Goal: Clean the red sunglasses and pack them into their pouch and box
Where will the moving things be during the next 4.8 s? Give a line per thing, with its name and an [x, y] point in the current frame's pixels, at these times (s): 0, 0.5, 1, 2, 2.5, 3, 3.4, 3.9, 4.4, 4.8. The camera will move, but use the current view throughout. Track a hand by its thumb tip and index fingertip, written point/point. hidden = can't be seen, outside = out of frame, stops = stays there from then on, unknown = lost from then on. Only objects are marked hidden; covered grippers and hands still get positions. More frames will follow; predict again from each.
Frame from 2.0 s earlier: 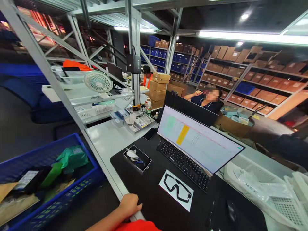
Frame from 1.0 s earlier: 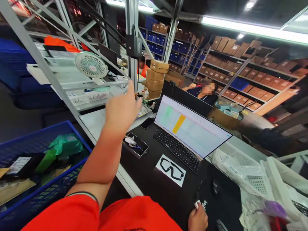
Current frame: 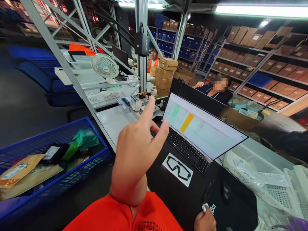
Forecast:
red sunglasses: hidden hidden hidden [235, 104] [237, 106] [242, 102] [166, 142] [150, 152] [153, 151] [155, 153]
crumpled white wipe: [205, 208] [205, 207] [203, 206] [242, 201] hidden hidden hidden hidden [176, 170] [176, 151]
right hand: [204, 210]/[205, 204] [203, 211]/[206, 201] [203, 210]/[203, 203] [250, 191]/[241, 193] [238, 116]/[241, 117] [240, 113]/[240, 117] [179, 148]/[180, 148] [165, 162]/[161, 159] [179, 169]/[185, 159] [180, 153]/[190, 153]

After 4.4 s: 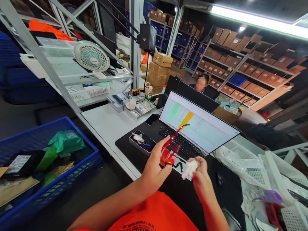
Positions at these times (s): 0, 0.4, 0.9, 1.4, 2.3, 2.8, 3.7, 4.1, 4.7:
red sunglasses: [169, 154] [172, 155] [173, 152] [176, 155] [180, 161] [176, 159] [180, 168] [186, 177] [186, 176]
crumpled white wipe: [190, 169] [195, 153] [182, 164] [179, 166] [188, 160] [203, 162] [204, 195] [206, 212] [206, 212]
left hand: [167, 162]/[167, 139] [171, 162]/[170, 140] [171, 164]/[169, 141] [174, 166]/[171, 143] [173, 167]/[186, 148] [175, 166]/[178, 144] [175, 174]/[186, 152] [175, 182]/[193, 167] [179, 176]/[185, 154]
right hand: [192, 167]/[195, 158] [199, 153]/[207, 153] [185, 165]/[191, 163] [177, 168]/[185, 165] [188, 157]/[193, 155] [208, 157]/[205, 157] [199, 185]/[201, 181] [195, 182]/[195, 161] [201, 180]/[196, 176]

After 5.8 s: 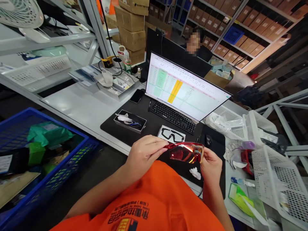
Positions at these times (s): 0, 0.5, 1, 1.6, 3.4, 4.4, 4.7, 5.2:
red sunglasses: [185, 153] [184, 154] [176, 148] [174, 139] [187, 143] [196, 137] [187, 149] [181, 150]
translucent white sleeve: [124, 118] [124, 118] [124, 118] [123, 118] hidden [168, 138] [168, 149] [167, 150]
left hand: [164, 148]/[170, 146] [166, 149]/[171, 147] [167, 150]/[169, 147] [122, 121]/[121, 117] unknown
right hand: [196, 151]/[196, 147] [193, 153]/[192, 150] [185, 153]/[186, 150] [187, 144]/[185, 143] [200, 152]/[196, 148] [209, 146]/[208, 143] [193, 149]/[190, 147] [187, 150]/[183, 148]

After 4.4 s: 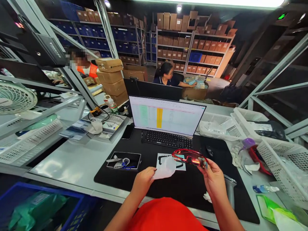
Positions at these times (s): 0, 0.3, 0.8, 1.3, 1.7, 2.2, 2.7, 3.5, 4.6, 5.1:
red sunglasses: [189, 158] [185, 175] [180, 178] [174, 185] [172, 187] [175, 189] hidden hidden hidden hidden
translucent white sleeve: [165, 167] [168, 180] [166, 183] [163, 193] [163, 191] [167, 186] [166, 193] [167, 176] [166, 176] hidden
left hand: [152, 177]/[155, 178] [155, 184]/[155, 185] [163, 196]/[152, 195] [157, 181]/[161, 179] [164, 181]/[163, 183] [166, 172]/[165, 175] [173, 184]/[175, 186] [120, 168]/[123, 165] [121, 166]/[123, 161] [117, 168]/[123, 162]
right hand: [203, 163]/[203, 160] [190, 174]/[188, 172] [184, 176]/[182, 175] [175, 183]/[173, 183] [171, 190]/[168, 190] [177, 190]/[172, 188] [177, 186]/[170, 185] [180, 180]/[178, 174] [176, 176]/[177, 179] unknown

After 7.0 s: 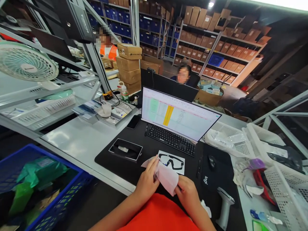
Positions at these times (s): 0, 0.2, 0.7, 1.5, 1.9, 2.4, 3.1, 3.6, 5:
translucent white sleeve: [167, 176] [169, 173] [167, 169] hidden hidden hidden hidden hidden hidden
grey drawstring pouch: [150, 164] [152, 163] [163, 168] [164, 185] [164, 186] [163, 187] [164, 186] [163, 183] [170, 191]
left hand: [154, 176]/[160, 158] [156, 178]/[162, 161] [161, 186]/[173, 172] [159, 186]/[161, 188] [157, 180]/[156, 185] [160, 186]/[160, 192] [164, 182]/[164, 189] [157, 182]/[160, 174] [130, 162]/[136, 156]
right hand: [175, 184]/[169, 183] [172, 178]/[169, 180] [167, 182]/[164, 182] [167, 194]/[166, 190] [173, 197]/[171, 194] [167, 192]/[166, 188] [165, 192]/[165, 185] [168, 189]/[166, 186] [174, 198]/[172, 182]

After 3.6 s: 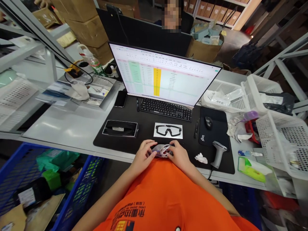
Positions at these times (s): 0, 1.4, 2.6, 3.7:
grey drawstring pouch: [162, 151] [171, 153] [183, 140] [160, 151]
black glasses case: [121, 128] [121, 129] [155, 144] [160, 154]
left hand: [156, 152]/[158, 145] [126, 140]/[132, 133] [160, 158]/[158, 163] [151, 158]/[154, 147]
right hand: [168, 154]/[166, 151] [175, 157]/[171, 146] [174, 147]/[181, 138] [171, 163]/[166, 154]

